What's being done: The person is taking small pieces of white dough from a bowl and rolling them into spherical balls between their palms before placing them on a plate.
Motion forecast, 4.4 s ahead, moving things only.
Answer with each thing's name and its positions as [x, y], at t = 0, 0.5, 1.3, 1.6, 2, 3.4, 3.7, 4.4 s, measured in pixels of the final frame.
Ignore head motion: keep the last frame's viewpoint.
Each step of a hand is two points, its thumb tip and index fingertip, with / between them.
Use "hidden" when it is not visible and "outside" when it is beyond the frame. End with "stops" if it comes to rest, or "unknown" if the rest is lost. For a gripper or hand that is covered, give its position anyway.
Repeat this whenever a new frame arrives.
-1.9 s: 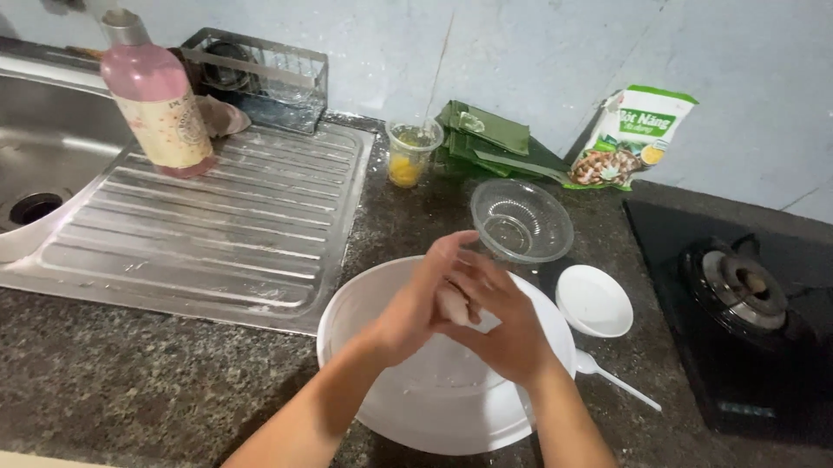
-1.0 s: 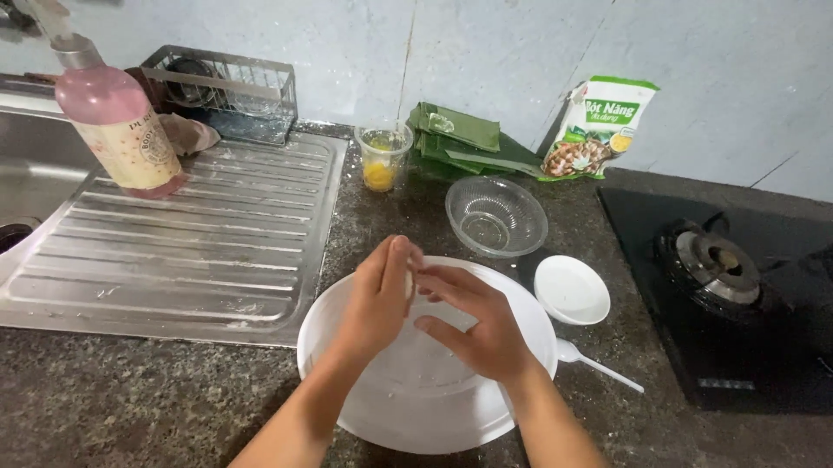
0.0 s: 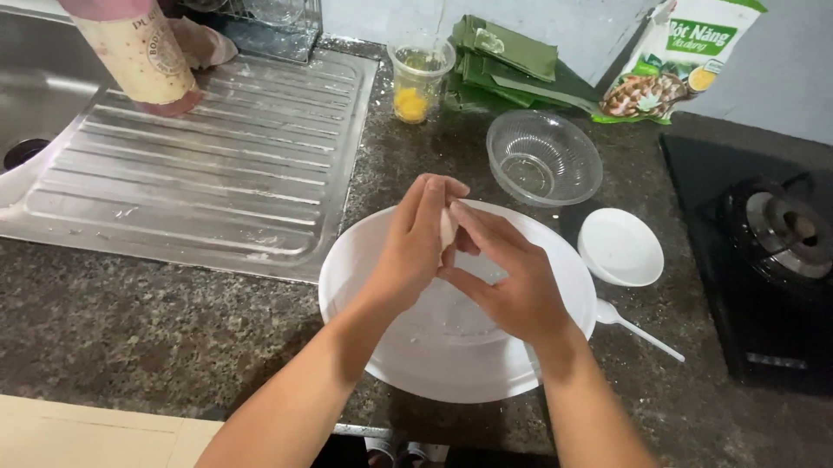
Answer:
small white dough ball: [446, 227] [458, 222] [403, 193] [408, 198] [414, 206] [408, 218] [414, 220] [451, 239]
left hand: [430, 184]/[468, 198] [486, 197]/[502, 199] [380, 154]/[402, 203] [388, 160]/[427, 192] [410, 183]/[417, 160] [383, 159]/[418, 157] [378, 153]/[436, 154] [435, 181]/[476, 163]
right hand: [446, 272]/[457, 210] [460, 240]/[467, 217] [455, 254]/[451, 239] [439, 261]/[442, 262] [439, 255]/[434, 255] [423, 297]/[433, 281] [446, 262]/[445, 253] [444, 242]/[447, 259]

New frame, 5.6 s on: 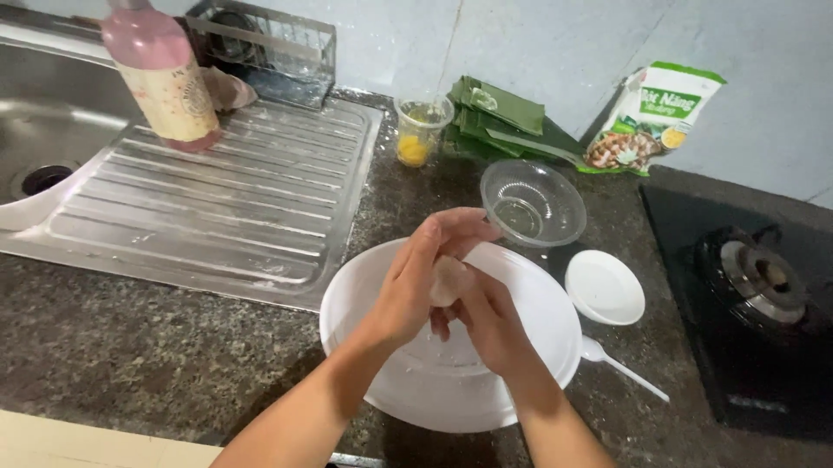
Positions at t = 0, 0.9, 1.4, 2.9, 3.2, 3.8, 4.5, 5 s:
small white dough ball: [446, 281] [444, 287] [425, 296] [438, 273] [435, 279] [477, 258] [470, 285] [463, 270]
left hand: [428, 223]/[486, 216] [443, 224]/[498, 277] [397, 201]/[436, 252] [427, 206]/[473, 194] [411, 208]/[467, 197] [443, 222]/[480, 223] [461, 237]/[494, 299] [465, 229]/[485, 287]
right hand: [461, 264]/[434, 305] [438, 298]/[427, 323] [428, 315]/[432, 323] [442, 294]/[467, 233] [426, 294]/[425, 257] [477, 268]/[478, 240] [477, 275]/[471, 226] [473, 300]/[478, 240]

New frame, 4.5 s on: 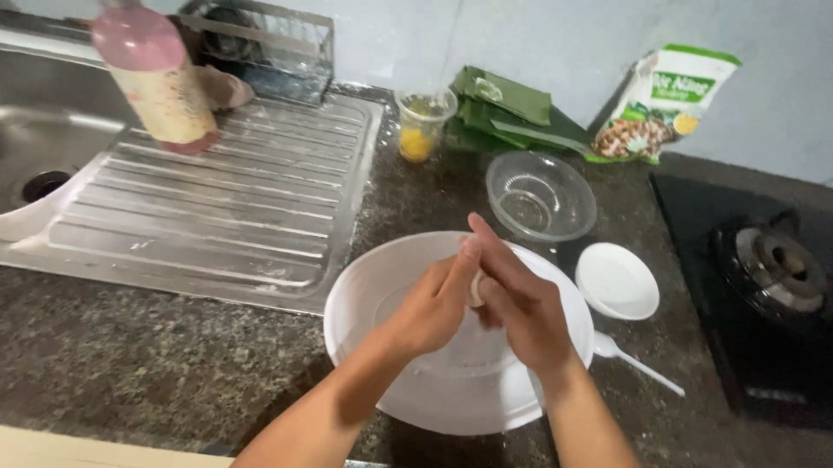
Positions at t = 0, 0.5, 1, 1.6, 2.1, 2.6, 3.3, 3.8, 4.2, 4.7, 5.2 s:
small white dough ball: [476, 289] [469, 273] [471, 270] [477, 261] [334, 311] [381, 360] [508, 410] outside outside outside [491, 442]
left hand: [466, 239]/[502, 303] [470, 231]/[492, 291] [469, 226]/[504, 283] [463, 260]/[474, 266] [283, 250]/[344, 309] [379, 312]/[412, 325] [532, 420]/[509, 289] outside/[574, 454] outside outside [504, 432]/[511, 337]
right hand: [484, 278]/[477, 227] [480, 303]/[484, 241] [462, 281]/[465, 248] [482, 289]/[502, 221] [658, 267]/[648, 295] [713, 403]/[691, 442] [492, 444]/[531, 374] outside outside outside outside/[512, 448]

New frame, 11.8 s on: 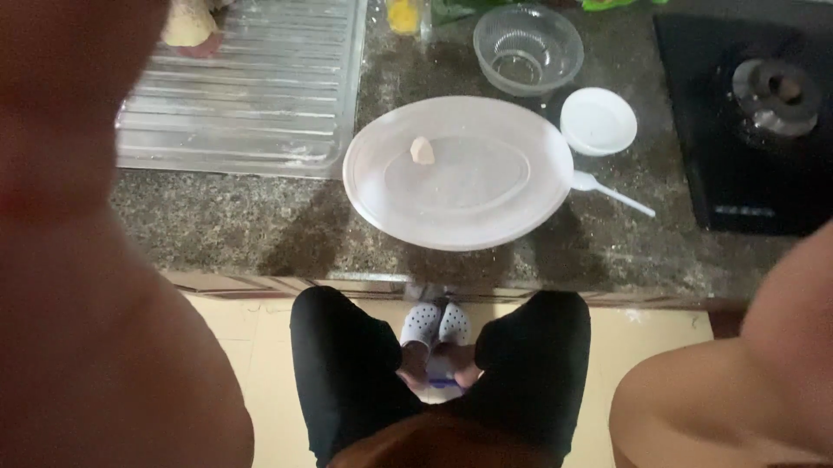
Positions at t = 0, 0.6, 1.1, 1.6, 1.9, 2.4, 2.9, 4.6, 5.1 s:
small white dough ball: [422, 151] [426, 145] [427, 131] [427, 115] [429, 125] [437, 122] [446, 120] hidden [410, 76]
left hand: [199, 199]/[250, 202] [401, 151]/[406, 125] [488, 98]/[487, 104] [423, 59]/[465, 84] [433, 68]/[467, 112] [392, 74]/[412, 117] [429, 89]/[450, 99] [428, 55]/[445, 57] [379, 36]/[433, 65]

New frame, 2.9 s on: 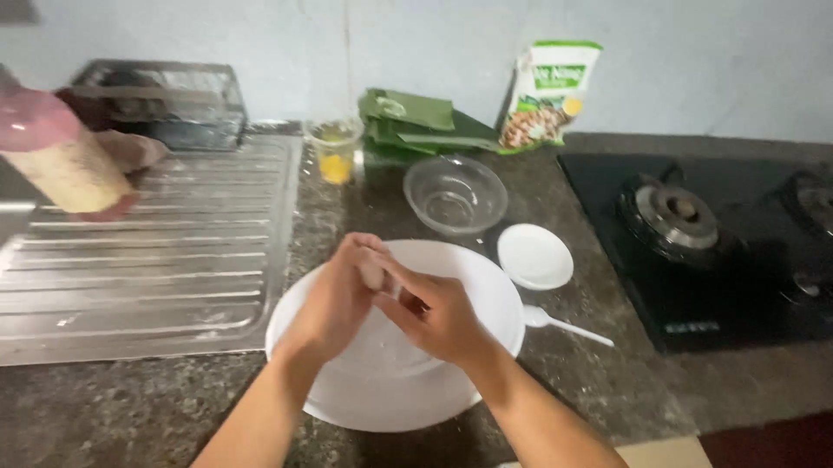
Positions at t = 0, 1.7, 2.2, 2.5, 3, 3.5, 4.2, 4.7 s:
small white dough ball: [374, 273] hidden [328, 236] [335, 243] [358, 248] [380, 253] [380, 257] [384, 270]
left hand: [352, 244]/[375, 251] [345, 217]/[363, 216] [289, 203]/[351, 224] [312, 204]/[345, 247] [340, 213]/[367, 276] [362, 227]/[407, 240] [367, 234]/[381, 257] [378, 263]/[382, 234]

